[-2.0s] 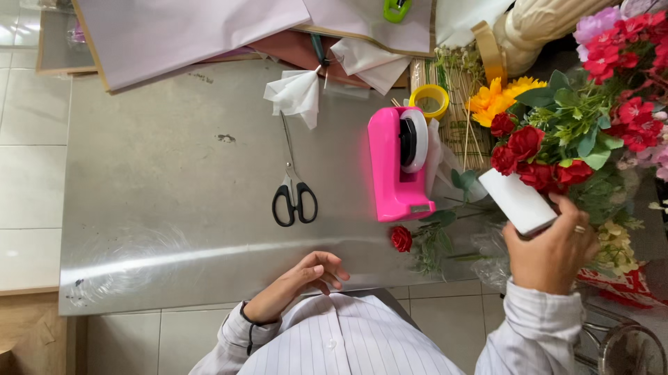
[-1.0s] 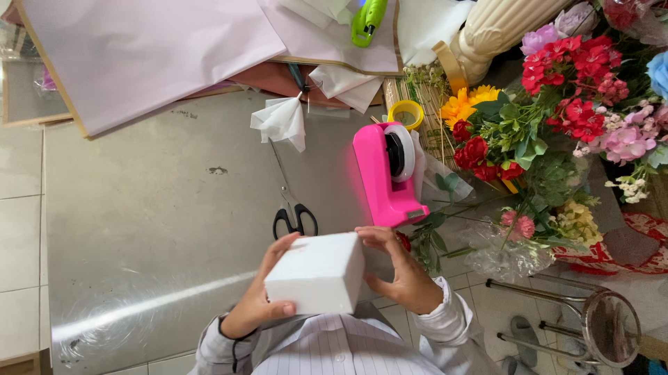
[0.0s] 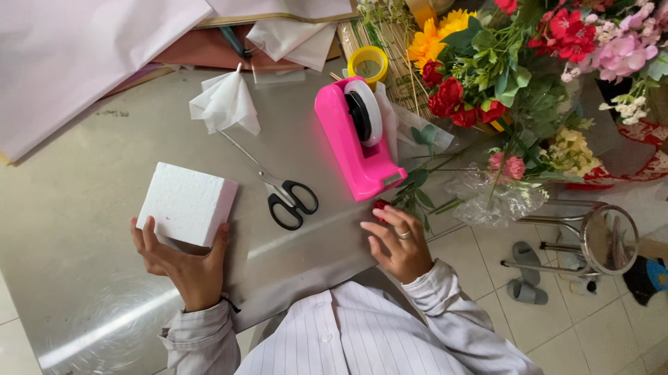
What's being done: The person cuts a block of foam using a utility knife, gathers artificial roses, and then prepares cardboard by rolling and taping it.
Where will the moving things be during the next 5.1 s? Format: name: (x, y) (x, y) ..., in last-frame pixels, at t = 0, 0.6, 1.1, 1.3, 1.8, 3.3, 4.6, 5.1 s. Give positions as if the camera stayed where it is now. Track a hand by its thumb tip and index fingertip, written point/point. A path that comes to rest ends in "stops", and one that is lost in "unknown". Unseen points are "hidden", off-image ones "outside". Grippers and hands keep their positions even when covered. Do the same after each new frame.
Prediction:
white foam block: (187, 205) (196, 204) (197, 202) (199, 205) (198, 203) (199, 203) (211, 226) (211, 226)
yellow utility knife: (496, 124) hidden hidden hidden hidden (437, 204) (283, 224) (285, 263)
left hand: (230, 227)/(152, 221) (238, 229)/(159, 219) (238, 229)/(163, 219) (237, 228)/(163, 220) (240, 230)/(166, 222) (239, 229)/(162, 218) (307, 259)/(318, 249) (284, 273)/(279, 227)
right hand: (372, 240)/(363, 228) (473, 130)/(475, 134) (455, 97)/(490, 102) (487, 90)/(482, 95) (469, 108)/(465, 53) (420, 205)/(421, 187) (315, 262)/(301, 228) (332, 271)/(302, 254)

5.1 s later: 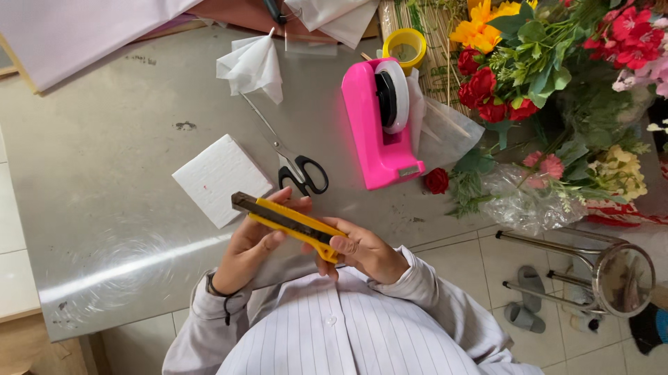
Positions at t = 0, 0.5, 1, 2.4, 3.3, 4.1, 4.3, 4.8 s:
white foam block: (220, 180) (220, 180) (220, 180) (220, 180) (220, 180) (220, 180) (229, 180) (239, 179)
yellow utility knife: (289, 224) (309, 246) (330, 241) (322, 225) (311, 227) (303, 210) (275, 206) (253, 195)
left hand: (287, 237)/(289, 191) (299, 253)/(307, 234) (333, 256)/(348, 243) (287, 212)/(291, 214) (281, 207)/(284, 216) (255, 232)/(168, 170) (256, 226)/(166, 182) (266, 220)/(184, 185)
right hand: (334, 244)/(307, 224) (363, 272)/(329, 248) (369, 263)/(357, 266) (337, 256)/(329, 237) (329, 248)/(327, 254) (320, 243)/(310, 212) (294, 232)/(279, 197) (284, 223)/(259, 200)

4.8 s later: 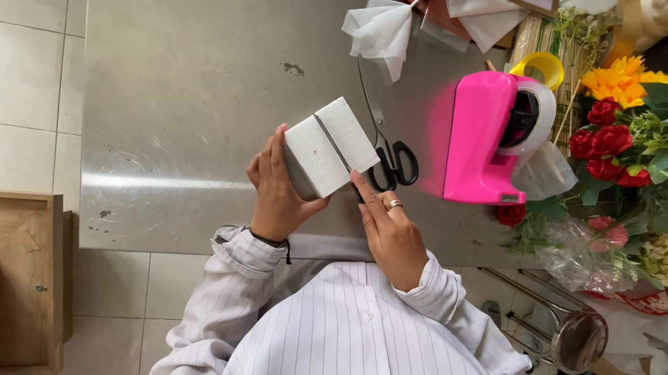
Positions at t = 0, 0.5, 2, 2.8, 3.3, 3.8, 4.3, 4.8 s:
yellow utility knife: (348, 172) (345, 166) (344, 160) (342, 155) (339, 152) (345, 161) (367, 183) (376, 190)
left hand: (335, 197)/(280, 136) (334, 198)/(281, 136) (345, 195)/(287, 128) (344, 188)/(284, 123) (340, 192)/(316, 127) (346, 192)/(324, 128) (353, 192)/(327, 136) (348, 195)/(331, 138)
right hand: (367, 210)/(354, 180) (366, 210)/(353, 180) (360, 203)/(344, 167) (352, 184)/(342, 150) (359, 186)/(344, 155) (374, 204)/(359, 175) (384, 222)/(366, 179) (386, 224)/(367, 186)

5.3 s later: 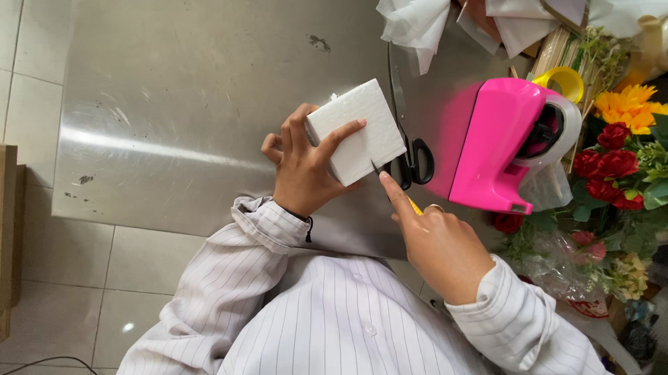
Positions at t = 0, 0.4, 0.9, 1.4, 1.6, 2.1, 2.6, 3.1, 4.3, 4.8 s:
white foam block: (356, 131) (357, 136) (357, 135) (363, 147) (374, 173) (404, 199) (365, 205) (348, 196) (340, 163) (400, 176)
white foam piece: hidden hidden hidden hidden hidden hidden (454, 239) (583, 200) (614, 208) (614, 208)
yellow utility knife: (402, 195) (402, 207) (403, 217) (448, 183) (429, 161) (444, 178) stops
left hand: (370, 185)/(359, 127) (363, 182)/(362, 131) (360, 193)/(362, 131) (359, 196)/(341, 131) (369, 218)/(350, 160) (413, 242)/(388, 138) (382, 244)/(387, 190) (367, 188)/(357, 187) (353, 152)/(346, 105) (458, 226)/(474, 209)
right hand: (405, 224)/(388, 183) (402, 236)/(386, 193) (398, 247)/(389, 206) (444, 208)/(454, 170) (430, 192)/(439, 167) (425, 251)/(448, 190) (446, 267)/(447, 206) (543, 214)/(606, 200) (560, 341)/(558, 325) (505, 231)/(511, 227)

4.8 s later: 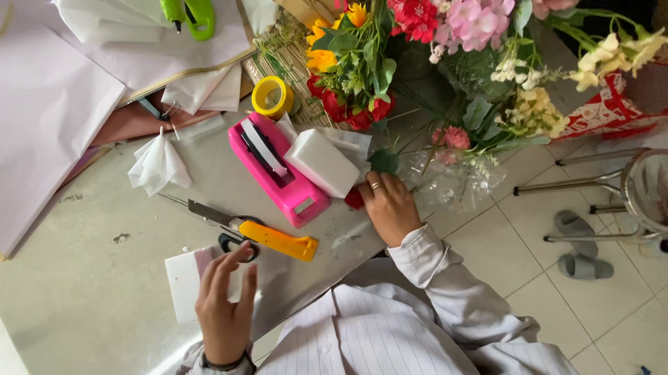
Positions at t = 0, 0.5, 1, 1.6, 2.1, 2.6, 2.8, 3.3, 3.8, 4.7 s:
single red rose stem: (355, 198) (385, 237) (264, 227) (275, 221) (287, 210) (295, 176) stops
bunch of red roses: (353, 92) (353, 92) (353, 92) (334, 93) (373, 84) (342, 82) (310, 115) (374, 65) (374, 65) (378, 59)
left hand: (252, 272)/(248, 251) (355, 244)/(353, 210) (314, 226)/(323, 219) (307, 218)/(299, 209) (309, 211)/(309, 202) (247, 221)/(212, 188) (262, 157)/(244, 113) (400, 71)/(334, 1) (356, 35)/outside (356, 29)/(338, 21)
right hand: (371, 198)/(366, 194) (391, 236)/(374, 232) (395, 114)/(391, 108) (390, 44)/(367, 34) (425, 45)/(416, 42) (413, 52)/(355, 40) (352, 122)/(354, 81) (415, 55)/(417, 27) (415, 50)/(406, 38) (382, 11)/(387, 10)

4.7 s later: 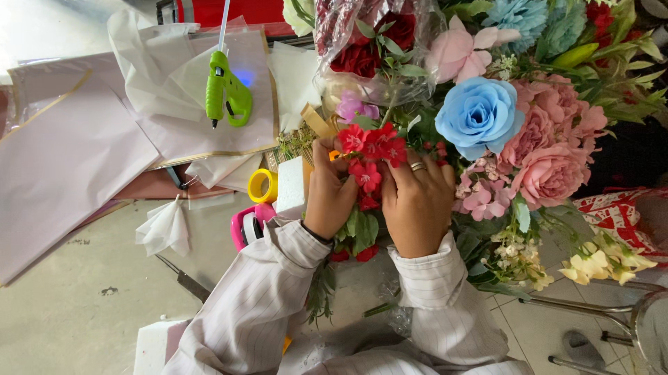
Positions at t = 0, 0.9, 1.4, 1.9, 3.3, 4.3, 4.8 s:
bunch of red roses: (357, 234) outside outside (53, 321) (134, 368) outside outside
left hand: (360, 167)/(345, 158) (254, 246)/(279, 217) (202, 352)/(249, 316) outside/(151, 365) outside/(189, 365) outside outside
right hand: (382, 164)/(386, 163) (380, 164)/(389, 143) (218, 362)/(215, 354) outside (205, 371)/(205, 361) (223, 357)/(189, 342) outside

